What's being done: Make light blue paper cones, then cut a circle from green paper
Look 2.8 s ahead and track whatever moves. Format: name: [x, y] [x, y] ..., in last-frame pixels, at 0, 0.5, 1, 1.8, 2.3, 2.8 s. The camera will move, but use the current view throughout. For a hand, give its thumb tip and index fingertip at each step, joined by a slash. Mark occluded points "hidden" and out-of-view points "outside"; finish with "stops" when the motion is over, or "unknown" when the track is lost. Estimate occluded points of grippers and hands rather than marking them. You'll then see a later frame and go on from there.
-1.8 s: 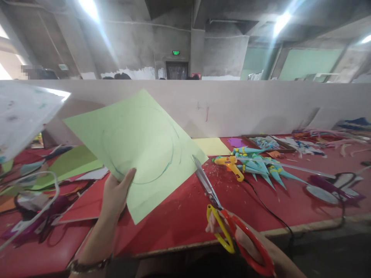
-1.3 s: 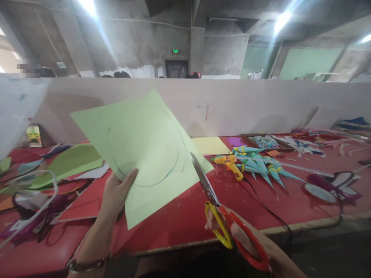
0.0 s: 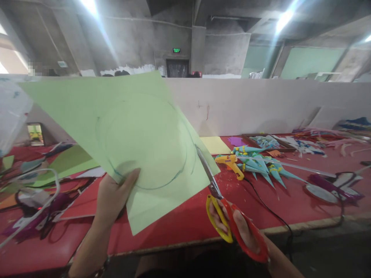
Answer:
light green paper sheet with drawn circle: [140, 143] [148, 146] [153, 148] [155, 160] [156, 162] [161, 169]
left hand: [139, 169]/[136, 169] [145, 172]/[144, 173] [147, 174]/[146, 175] [147, 185]/[149, 182] [147, 184]/[148, 180] [150, 189]/[153, 182]
right hand: [230, 210]/[212, 215] [229, 203]/[209, 214] [226, 197]/[215, 217] [225, 197]/[219, 224] unknown

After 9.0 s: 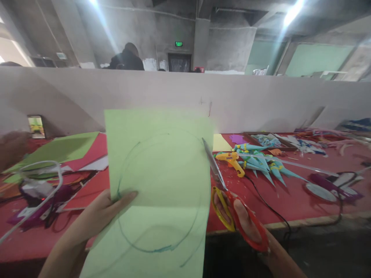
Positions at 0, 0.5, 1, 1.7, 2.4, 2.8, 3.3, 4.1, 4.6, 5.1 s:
light green paper sheet with drawn circle: [159, 189] [158, 192] [157, 157] [178, 167] [157, 150] [158, 151] [150, 147] [148, 151] [143, 145] [144, 149]
scissors with red and yellow handles: [226, 192] [225, 193] [224, 194] [226, 203] [225, 195] [225, 191] stops
left hand: [137, 195]/[136, 199] [136, 194]/[136, 202] [128, 189]/[144, 178] [185, 182]/[184, 183] [179, 176]/[185, 199] [181, 176]/[187, 200] [173, 176]/[178, 196] [174, 181]/[176, 203] [165, 178]/[172, 198] [170, 181]/[175, 190]

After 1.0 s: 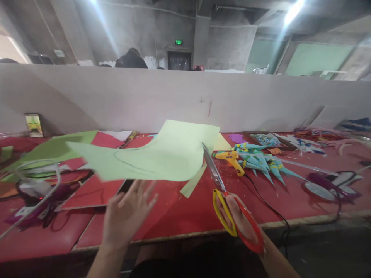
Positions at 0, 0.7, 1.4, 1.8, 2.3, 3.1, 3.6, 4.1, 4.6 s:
light green paper sheet with drawn circle: [157, 156] [178, 166] [157, 149] [157, 150] [149, 145] [148, 149] [142, 144] [144, 148] [144, 151]
scissors with red and yellow handles: [224, 193] [226, 202] [225, 194] [225, 190] [224, 192] [224, 189] [223, 193] stops
left hand: [127, 188]/[143, 176] [185, 181]/[184, 182] [179, 175]/[185, 198] [181, 175]/[187, 199] [172, 174]/[178, 195] [174, 180]/[176, 202] [165, 177]/[172, 197] [170, 180]/[174, 188] [171, 182]/[177, 195]
right hand: [225, 195]/[222, 211] [226, 205]/[222, 219] unknown

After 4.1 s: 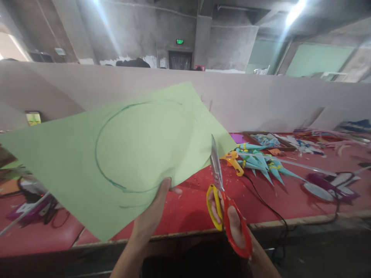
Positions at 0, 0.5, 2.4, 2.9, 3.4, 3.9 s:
light green paper sheet with drawn circle: [144, 147] [144, 150] [138, 141] [140, 144] [148, 149] [143, 151]
left hand: [169, 179]/[174, 187] [171, 180]/[177, 193] [158, 182]/[159, 201] [156, 183]/[157, 205] [165, 176]/[166, 184] [169, 178]/[165, 167]
right hand: [225, 205]/[209, 198] [226, 201]/[211, 203] [236, 202]/[218, 200] [230, 202]/[214, 210] [225, 204]/[208, 213] [226, 209]/[212, 199]

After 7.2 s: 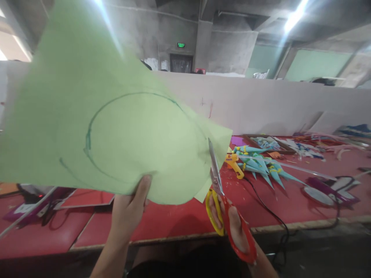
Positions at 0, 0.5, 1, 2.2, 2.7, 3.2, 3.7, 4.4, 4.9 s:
light green paper sheet with drawn circle: [133, 135] [145, 139] [165, 153] [152, 140] [144, 135] [131, 124] [145, 128] [146, 128] [157, 149]
scissors with red and yellow handles: [221, 195] [222, 199] [216, 203] [222, 198] [221, 199] [214, 202] [219, 198] [217, 200] [214, 199]
left hand: [149, 177]/[145, 198] [142, 178]/[148, 184] [161, 179]/[160, 175] [163, 190]/[159, 205] [156, 184]/[152, 208] [137, 181]/[142, 186] [140, 181]/[142, 177] [135, 178]/[133, 171] [148, 178]/[149, 175]
right hand: [225, 207]/[208, 205] [225, 204]/[212, 209] [218, 209]/[206, 216] [226, 206]/[209, 209] [224, 204]/[214, 217] [222, 211]/[205, 215] [225, 206]/[207, 210] [222, 203]/[210, 220] [218, 209]/[205, 212]

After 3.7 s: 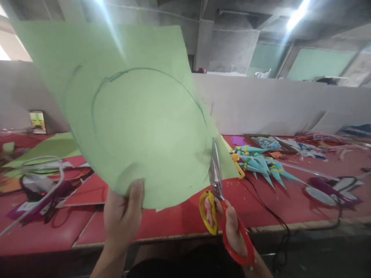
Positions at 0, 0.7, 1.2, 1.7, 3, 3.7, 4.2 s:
light green paper sheet with drawn circle: [145, 127] [146, 127] [157, 148] [146, 139] [143, 132] [148, 143] [146, 126]
scissors with red and yellow handles: [219, 198] [217, 199] [214, 198] [214, 199] [212, 196] [214, 194] [212, 192]
left hand: [140, 180]/[143, 176] [135, 177]/[133, 170] [148, 178]/[150, 174] [145, 179]/[147, 178] [146, 184]/[143, 201] [144, 178]/[144, 176] [125, 164]/[128, 159]
right hand: [225, 205]/[207, 209] [222, 203]/[210, 220] [218, 209]/[205, 211] [219, 214]/[204, 206] [217, 207]/[202, 206] [216, 198]/[209, 211] [214, 193]/[204, 209]

